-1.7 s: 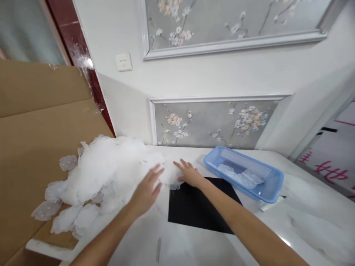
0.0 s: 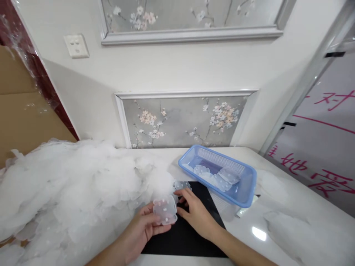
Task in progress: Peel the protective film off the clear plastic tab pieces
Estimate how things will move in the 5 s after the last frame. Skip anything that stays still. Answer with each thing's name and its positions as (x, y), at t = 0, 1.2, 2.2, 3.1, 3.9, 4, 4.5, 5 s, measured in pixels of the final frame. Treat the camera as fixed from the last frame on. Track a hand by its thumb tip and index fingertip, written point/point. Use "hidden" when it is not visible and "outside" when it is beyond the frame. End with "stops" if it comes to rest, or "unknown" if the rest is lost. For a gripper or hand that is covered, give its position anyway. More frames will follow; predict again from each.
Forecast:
clear plastic tab piece: (165, 211) (165, 215) (166, 214) (169, 222) (185, 234) (186, 229) (185, 219) hidden
clear plastic tab piece: (177, 199) (190, 219) (190, 218) (193, 221) (193, 209) (193, 209) (189, 215) hidden
left hand: (162, 217)/(166, 203) (152, 232)/(168, 203) (169, 221)/(168, 210) (166, 243)/(173, 204) (174, 235)/(178, 234) (176, 229)/(175, 232) (177, 218)/(180, 214) (151, 197)/(160, 188)
right hand: (179, 205)/(176, 196) (197, 211)/(192, 197) (195, 207)/(193, 198) (198, 213)/(192, 218) (200, 200)/(196, 201) (200, 198)/(196, 200) (192, 206)/(187, 208) (211, 169)/(207, 163)

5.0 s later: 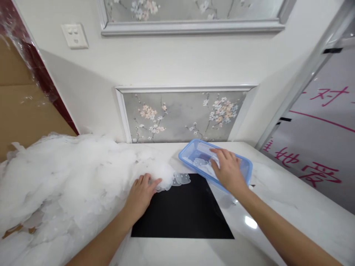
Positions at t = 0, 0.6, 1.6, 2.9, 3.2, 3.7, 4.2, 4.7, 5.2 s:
clear plastic tab piece: (182, 179) (182, 196) (182, 192) (187, 191) (186, 191) (189, 182) hidden hidden hidden
clear plastic tab piece: hidden (166, 191) (161, 193) (165, 198) (165, 204) (146, 203) (143, 204) (159, 214) (160, 206)
left hand: (152, 188)/(160, 180) (166, 204)/(174, 188) (152, 181)/(163, 186) (164, 204)/(166, 202) (163, 194)/(166, 202) (153, 189)/(155, 193) (139, 205)/(149, 200) (161, 204)/(158, 204) (157, 210)/(162, 185)
right hand: (210, 161)/(206, 155) (185, 187)/(185, 193) (188, 187)/(184, 181) (189, 182)/(193, 188) (192, 178)/(187, 180) (197, 178)/(194, 173) (171, 182)/(160, 175) (188, 196)/(185, 205) (189, 196)/(189, 199)

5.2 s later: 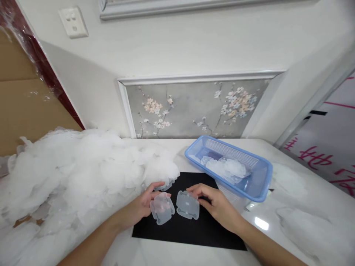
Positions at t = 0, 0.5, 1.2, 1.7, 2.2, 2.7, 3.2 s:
clear plastic tab piece: (162, 208) (164, 206) (168, 205) (211, 222) stops
clear plastic tab piece: (188, 205) (189, 197) (192, 201) (197, 198) (182, 206) (182, 207) (187, 200)
clear plastic tab piece: hidden hidden hidden hidden (165, 208) (162, 205) (164, 200)
left hand: (159, 211)/(165, 184) (165, 207)/(167, 208) (154, 182)/(170, 191) (153, 186)/(152, 180) (174, 225)/(177, 208) (162, 229)/(161, 198) (159, 206)/(159, 209)
right hand: (195, 197)/(194, 201) (196, 192)/(194, 191) (195, 190)/(200, 196) (193, 189)/(193, 188) (194, 206)/(184, 203) (194, 208)/(185, 205) (191, 195)/(192, 199)

